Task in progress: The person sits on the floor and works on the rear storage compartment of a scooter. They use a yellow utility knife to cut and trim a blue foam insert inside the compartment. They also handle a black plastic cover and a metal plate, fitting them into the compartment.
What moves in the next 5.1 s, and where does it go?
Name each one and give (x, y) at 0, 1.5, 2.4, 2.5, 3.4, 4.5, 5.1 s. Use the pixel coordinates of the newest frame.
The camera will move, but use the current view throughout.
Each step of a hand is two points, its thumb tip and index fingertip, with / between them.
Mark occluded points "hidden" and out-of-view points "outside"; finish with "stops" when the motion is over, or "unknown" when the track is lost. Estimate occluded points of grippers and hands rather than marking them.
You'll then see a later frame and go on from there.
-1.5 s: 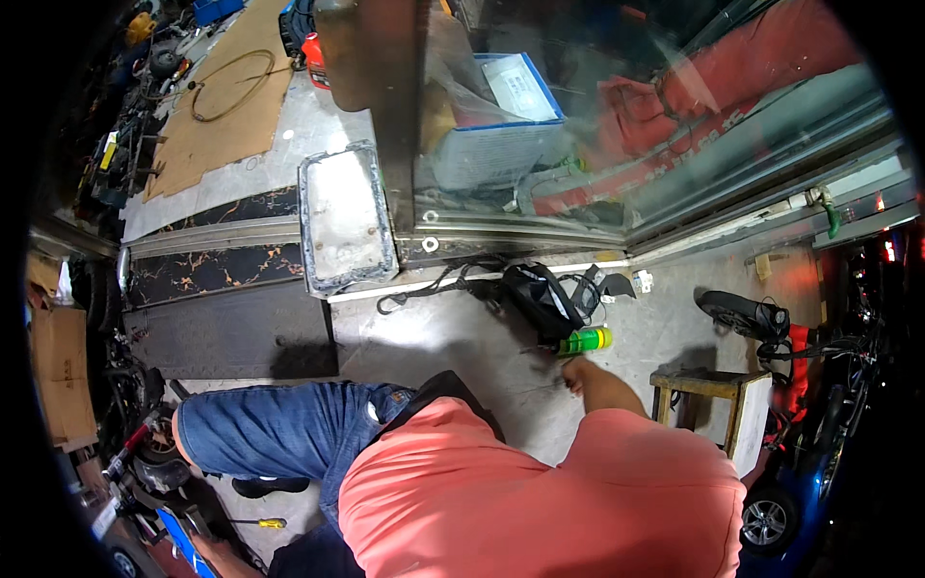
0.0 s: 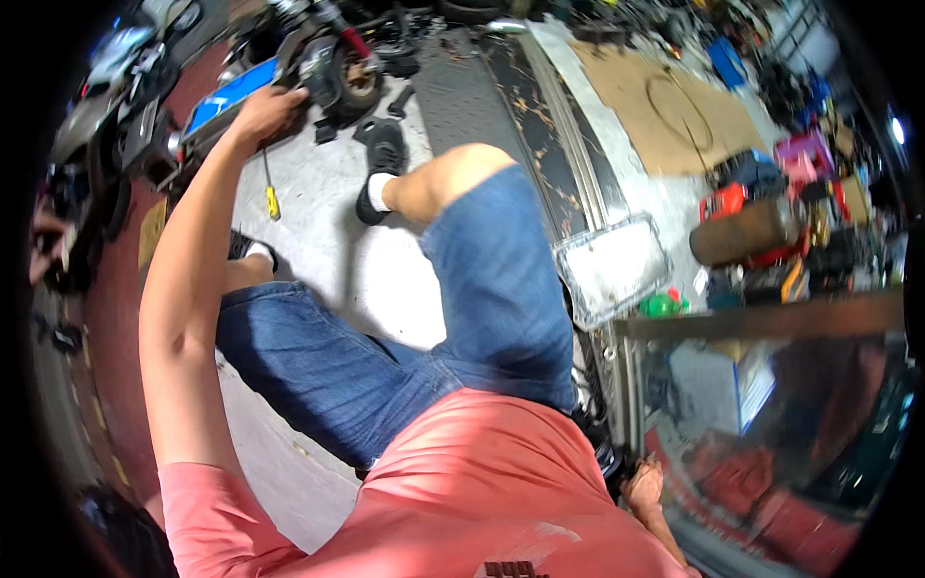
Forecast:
black foam pad: hidden (189, 76) (146, 82) (138, 84) (166, 156) (182, 152) (181, 153)
black foam pad: hidden hidden (159, 50) (155, 54) hidden (201, 116) (202, 119)
left hand: (305, 90)/(295, 110) (183, 64)/(193, 66) (135, 77)/(154, 65) (127, 81)/(146, 67) (158, 144)/(164, 145) (173, 135)/(179, 140) (174, 133)/(179, 137)
right hand: (627, 475)/(636, 465) (189, 70)/(192, 61) (163, 60)/(159, 33) (160, 58)/(157, 37) (205, 107)/(198, 111) stops

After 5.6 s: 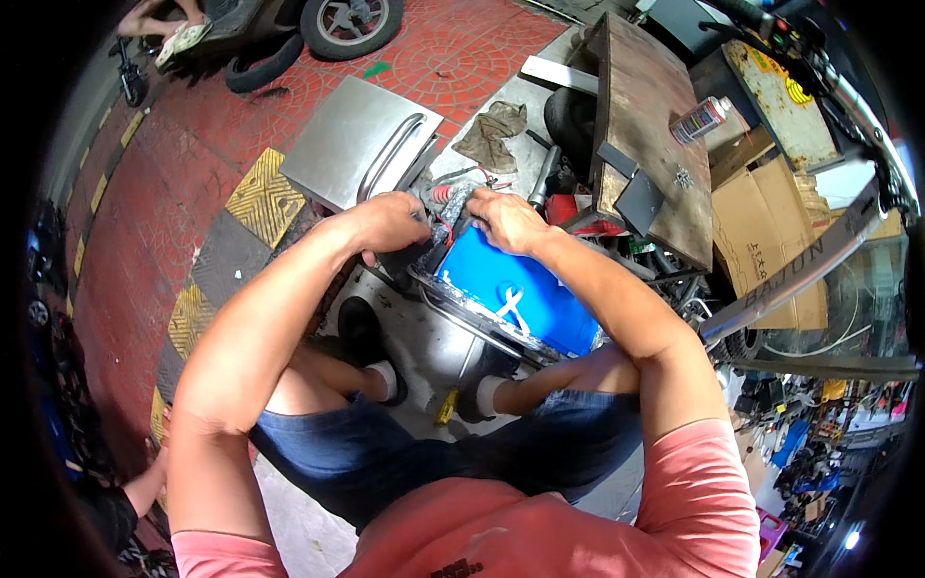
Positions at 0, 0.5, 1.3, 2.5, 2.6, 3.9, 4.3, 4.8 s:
black foam pad: (403, 257) (442, 259) (492, 263) stops
black foam pad: (465, 221) (513, 131) (533, 172) (520, 174) (517, 176) (509, 197) (511, 197) (488, 176)
small whitish scrap: hidden hidden hidden hidden hidden (329, 154) (332, 172) (334, 176)
left hand: (426, 237)/(420, 232) (478, 250)/(461, 229) (486, 221)/(464, 225) (453, 207)/(451, 206) (454, 210)/(452, 210) (319, 140)/(322, 148) (328, 169)/(296, 171) (442, 163)/(432, 147)
right hand: (479, 225)/(472, 216) (536, 139)/(538, 120) (547, 179)/(554, 167) (538, 172)/(544, 164) (537, 178)/(539, 168) (528, 198)/(527, 183) (527, 199)/(528, 183) (509, 182)/(514, 168)

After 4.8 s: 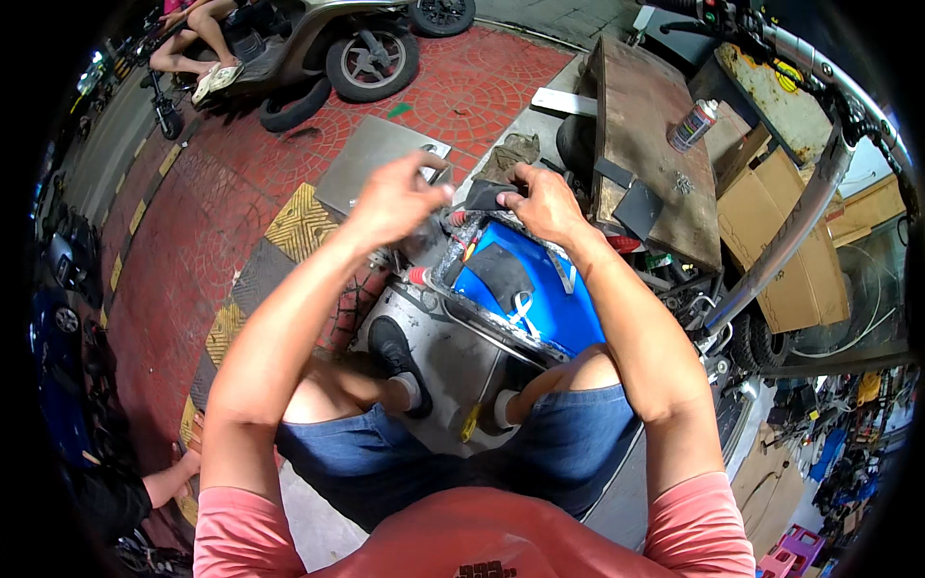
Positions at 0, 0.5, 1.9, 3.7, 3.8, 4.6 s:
black foam pad: (488, 195) (478, 167) (486, 196) (475, 236) (475, 237) hidden
left hand: (445, 185)/(437, 173) (464, 159)/(467, 165) (474, 204)/(460, 202) (470, 236)/(452, 224) (471, 235)/(452, 223) (472, 232)/(451, 233)
right hand: (506, 199)/(511, 186) (498, 166)/(503, 157) (497, 204)/(503, 190) (488, 217)/(491, 225) (488, 218)/(491, 226) (482, 227)/(485, 227)

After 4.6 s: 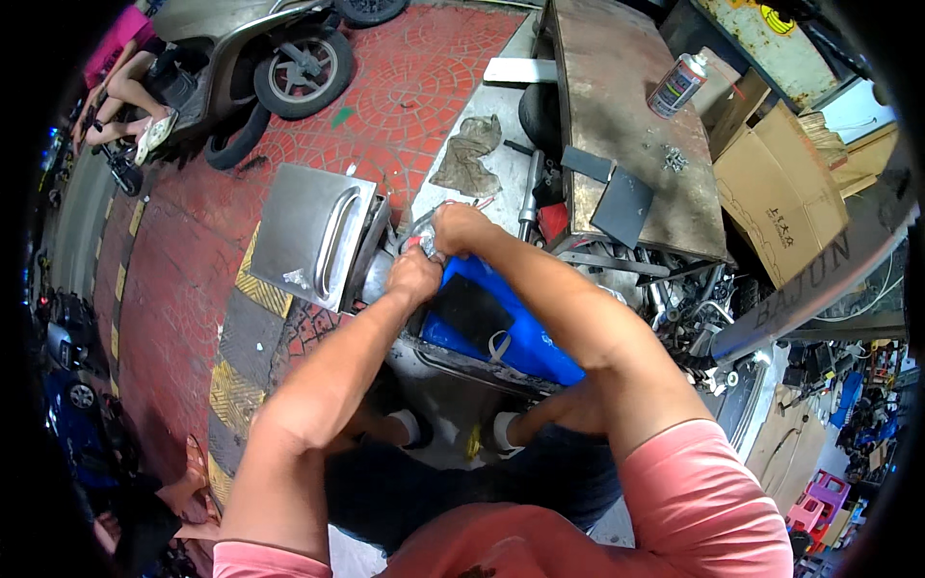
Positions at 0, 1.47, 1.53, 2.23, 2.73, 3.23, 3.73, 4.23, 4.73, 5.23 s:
left hand: (444, 251)/(422, 251) (457, 244)/(428, 240) (454, 245)/(427, 240) (454, 242)/(436, 241) (450, 245)/(433, 243) (447, 246)/(431, 245) (444, 253)/(449, 250) (438, 263)/(439, 248) (439, 259)/(427, 240) (450, 264)/(429, 249)
right hand: (455, 242)/(459, 241) (458, 243)/(456, 238) (460, 244)/(460, 234) (470, 244)/(469, 242) (469, 248)/(464, 234) (462, 244)/(466, 225) (465, 252)/(446, 237) (450, 258)/(444, 255) (443, 244)/(452, 218) (449, 268)/(458, 242)

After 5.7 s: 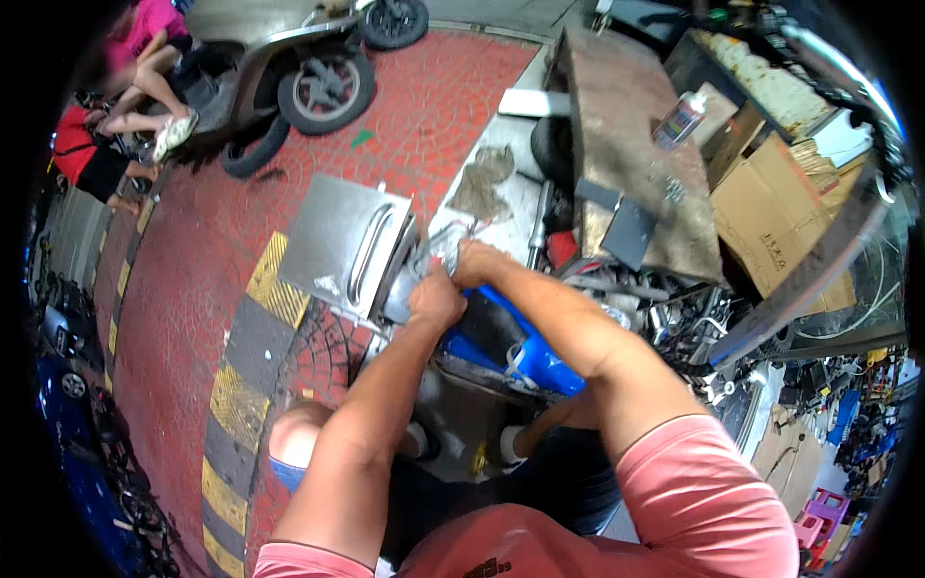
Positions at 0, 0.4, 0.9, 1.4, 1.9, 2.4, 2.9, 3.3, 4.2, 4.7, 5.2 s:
left hand: (456, 298)/(435, 271) (449, 276)/(443, 266) (459, 263)/(453, 266) (459, 266)/(451, 265) (463, 261)/(447, 258) (464, 263)/(436, 255) (465, 261)/(448, 252) (449, 271)/(435, 258) (461, 264)/(448, 252) stops
right hand: (453, 286)/(466, 250) (477, 236)/(480, 232) (466, 259)/(472, 269) (474, 262)/(477, 266) (470, 257)/(472, 263) (461, 267)/(470, 261) (465, 265)/(464, 266) (450, 266)/(449, 266) (463, 267)/(463, 255) (460, 272)/(468, 263) (463, 269)/(472, 260)

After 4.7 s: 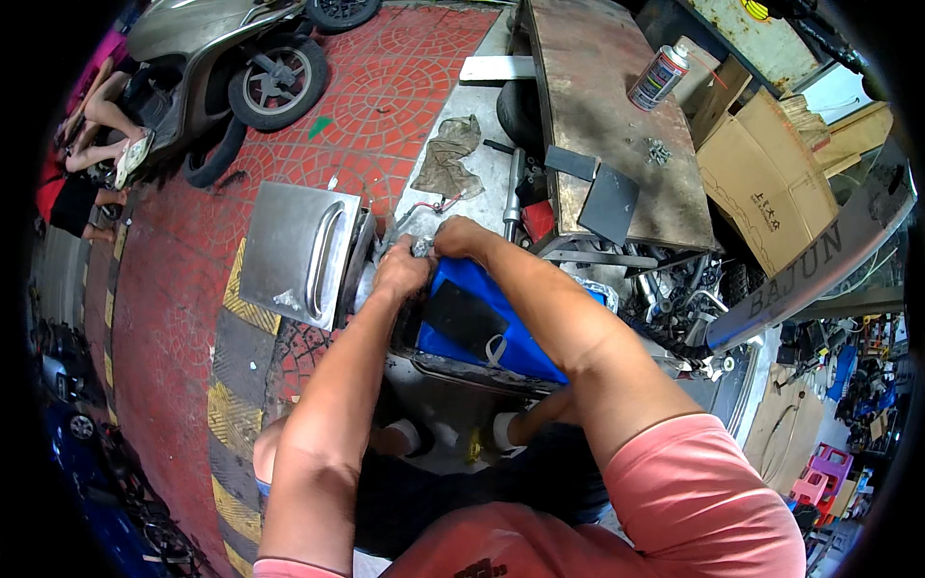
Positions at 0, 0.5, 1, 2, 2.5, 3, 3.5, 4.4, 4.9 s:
left hand: (433, 254)/(413, 243) (427, 253)/(416, 241) (428, 247)/(407, 240) (435, 256)/(410, 238) (426, 258)/(411, 239) (434, 255)/(415, 239) (434, 252)/(411, 244) (499, 283)/(460, 262) (535, 319)/(503, 291)
right hand: (434, 259)/(443, 247) (436, 256)/(446, 244) (432, 249)/(437, 242) (432, 251)/(439, 241) (443, 259)/(443, 238) (432, 251)/(448, 243) (427, 256)/(445, 245) (435, 242)/(467, 236) (464, 264)/(479, 248)

